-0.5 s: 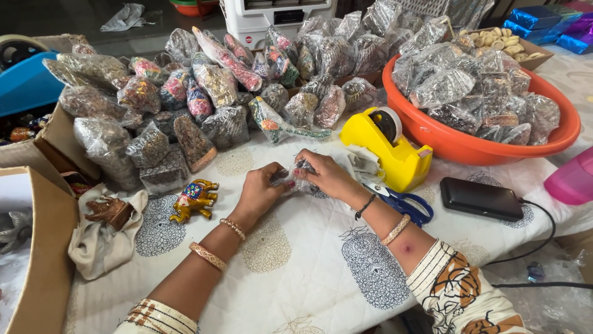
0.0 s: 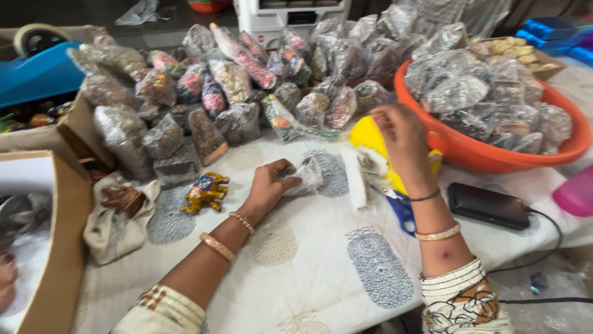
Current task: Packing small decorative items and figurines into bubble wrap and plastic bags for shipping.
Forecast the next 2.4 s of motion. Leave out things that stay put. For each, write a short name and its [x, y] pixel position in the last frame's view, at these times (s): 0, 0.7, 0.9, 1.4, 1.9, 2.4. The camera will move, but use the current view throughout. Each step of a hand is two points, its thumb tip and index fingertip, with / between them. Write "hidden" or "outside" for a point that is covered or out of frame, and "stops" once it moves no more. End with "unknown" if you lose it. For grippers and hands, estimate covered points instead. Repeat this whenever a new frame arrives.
right hand: [373, 120]/[373, 114] [422, 137]/[428, 138] [416, 142]/[425, 145] [424, 141]/[432, 144] [436, 144]/[451, 134] [436, 162]/[444, 159]

